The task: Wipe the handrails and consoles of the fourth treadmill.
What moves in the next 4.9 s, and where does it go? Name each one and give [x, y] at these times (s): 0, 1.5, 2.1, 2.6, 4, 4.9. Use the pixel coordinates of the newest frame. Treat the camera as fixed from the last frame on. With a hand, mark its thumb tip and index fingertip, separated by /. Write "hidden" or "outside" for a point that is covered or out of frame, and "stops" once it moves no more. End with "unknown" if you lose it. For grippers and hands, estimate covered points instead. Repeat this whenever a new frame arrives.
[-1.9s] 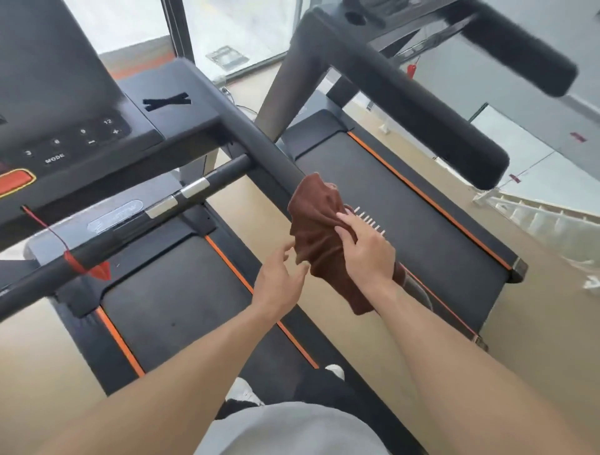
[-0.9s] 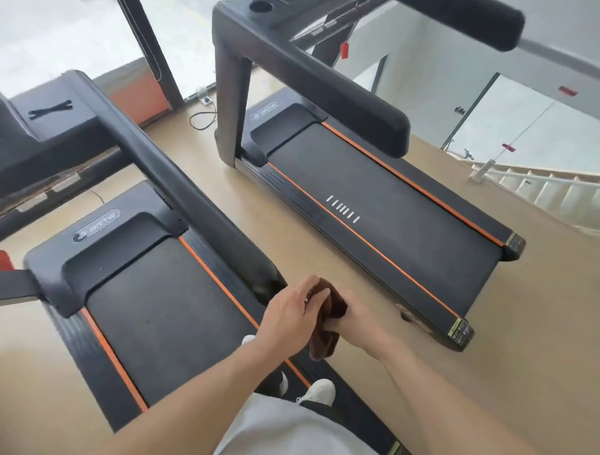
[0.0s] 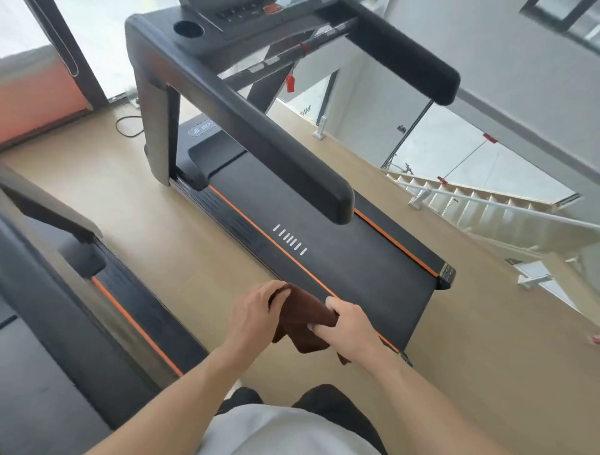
brown cleaning cloth: [303, 319] [291, 158] [243, 125] [291, 161] [295, 158] [273, 148]
left hand: [283, 288]/[287, 286] [254, 120]/[240, 129] [210, 78]/[188, 78] [264, 124]/[243, 122] [257, 112]/[234, 110] [240, 115]/[227, 111]
right hand: [313, 324]/[331, 325] [263, 111]/[258, 131] [238, 97]/[231, 107] [281, 122]/[270, 129] [268, 123]/[264, 141] [247, 100]/[247, 110]

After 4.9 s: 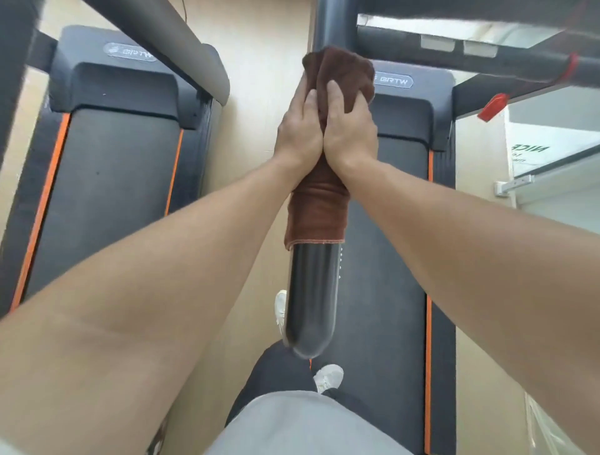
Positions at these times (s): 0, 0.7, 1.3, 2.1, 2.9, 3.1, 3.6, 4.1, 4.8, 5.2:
brown cleaning cloth: [323, 174] [328, 331] [472, 347] outside outside outside outside [347, 6] outside outside
left hand: [310, 95]/[307, 75] [311, 331]/[289, 294] [450, 325]/[447, 334] outside outside outside outside outside outside outside
right hand: [335, 81]/[345, 94] [345, 334]/[333, 335] [488, 303]/[521, 297] outside outside outside [321, 35]/[313, 51] outside outside outside

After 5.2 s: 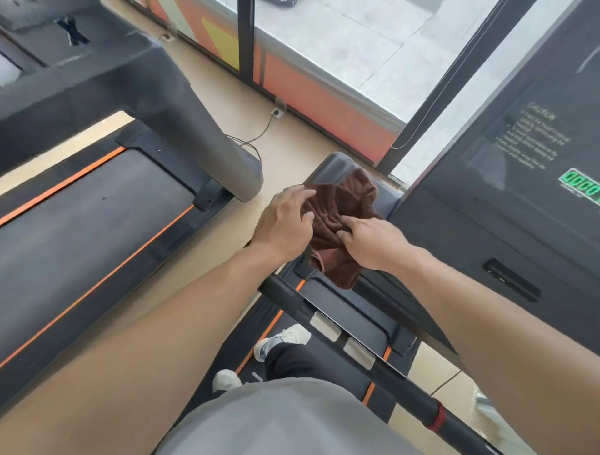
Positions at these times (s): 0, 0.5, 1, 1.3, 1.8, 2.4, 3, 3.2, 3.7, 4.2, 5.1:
brown cleaning cloth: [337, 216] [342, 218] [343, 215] [342, 229] [340, 225] [335, 228] [350, 203] [349, 197] [339, 202] [287, 233] [254, 319]
left hand: [309, 210]/[312, 188] [331, 213]/[329, 184] [326, 215]/[327, 184] [327, 214]/[327, 184] [322, 215]/[322, 184] [327, 192]/[328, 167] [336, 145]/[327, 156] [332, 144]/[324, 157] [291, 175]/[290, 185] [247, 230]/[250, 239] [224, 361]/[232, 344]
right hand: [340, 227]/[338, 221] [344, 230]/[342, 235] [330, 233]/[339, 218] [358, 233]/[350, 238] [336, 235]/[345, 214] [348, 200]/[365, 181] [358, 144]/[356, 164] [353, 145]/[356, 156] [313, 154]/[315, 163] [254, 203]/[274, 217] [251, 360]/[234, 341]

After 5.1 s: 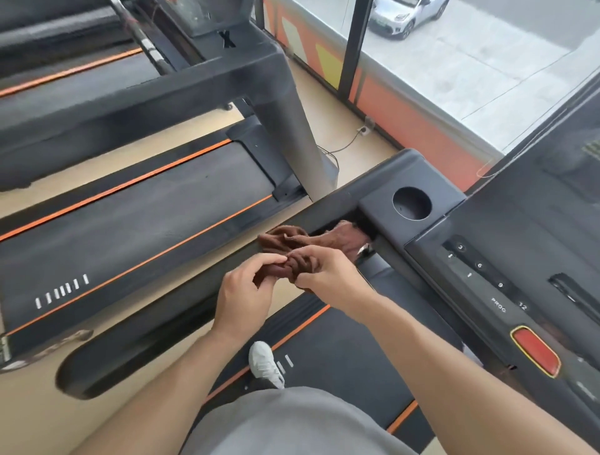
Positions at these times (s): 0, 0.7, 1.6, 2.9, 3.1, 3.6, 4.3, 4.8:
brown cleaning cloth: [305, 249] [318, 319] [325, 265] [398, 345] [389, 326] [330, 265] [331, 266] [328, 270]
left hand: [275, 275]/[284, 261] [296, 260]/[306, 234] [297, 281]/[300, 271] [384, 372]/[394, 366] [380, 333]/[386, 346] [315, 268]/[314, 265] [306, 273]/[312, 266] [311, 307]/[315, 301]
right hand: [295, 279]/[286, 259] [333, 294]/[356, 304] [316, 250]/[328, 247] [412, 384]/[416, 347] [404, 360]/[409, 313] [323, 252]/[339, 253] [323, 237]/[342, 250] [325, 275]/[330, 271]

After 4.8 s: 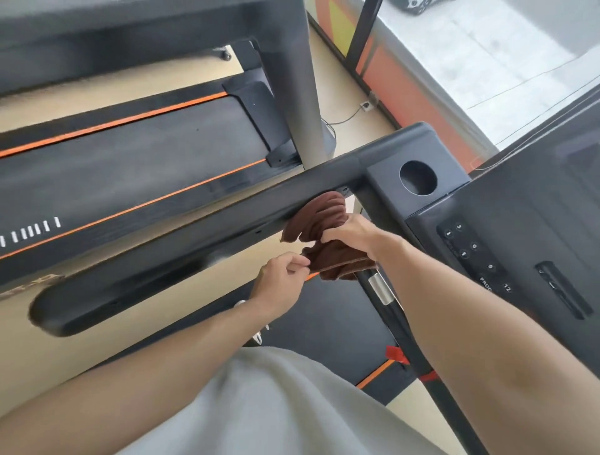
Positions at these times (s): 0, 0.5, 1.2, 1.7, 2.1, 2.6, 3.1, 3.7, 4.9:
brown cleaning cloth: [326, 235] [366, 285] [377, 301] [333, 234] [327, 232] [332, 239] [377, 296] [394, 324] [403, 299]
left hand: [305, 268]/[310, 264] [358, 312]/[356, 299] [385, 306]/[375, 311] [318, 245]/[318, 250] [301, 233]/[301, 243] [316, 259]/[315, 264] [368, 300]/[366, 296] [400, 259]/[393, 242] [414, 286]/[420, 274]
right hand: [323, 239]/[328, 236] [368, 317]/[371, 314] [387, 328]/[400, 303] [332, 238]/[347, 236] [316, 204]/[313, 204] [326, 236]/[324, 237] [378, 322]/[384, 318] [415, 318]/[404, 310] [404, 318]/[421, 331]

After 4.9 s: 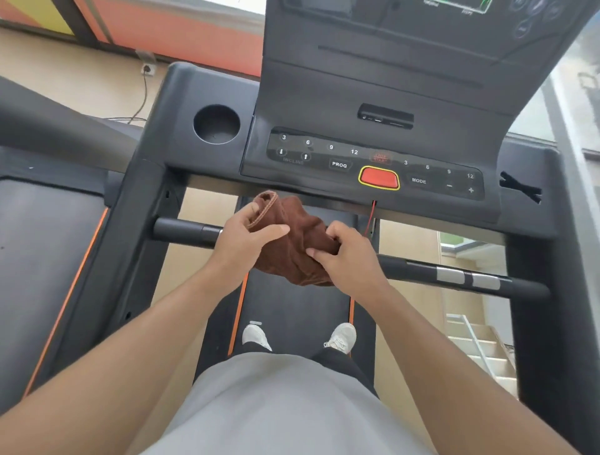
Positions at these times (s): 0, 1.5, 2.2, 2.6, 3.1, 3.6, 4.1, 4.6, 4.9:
brown cleaning cloth: [292, 242] [448, 273] [438, 272] [431, 275] [470, 280] [422, 281] [455, 286] [425, 274] [480, 292]
left hand: [287, 228]/[284, 213] [383, 248]/[382, 238] [363, 212]/[352, 230] [355, 214]/[350, 231] [360, 219]/[353, 234] [361, 219]/[355, 236] stops
right hand: [309, 251]/[325, 250] [375, 283]/[379, 252] [361, 281]/[367, 256] [372, 262]/[361, 253] [413, 279]/[419, 265] [375, 291]/[367, 242] [437, 291]/[445, 284] [390, 286]/[388, 262] [464, 302]/[460, 288]

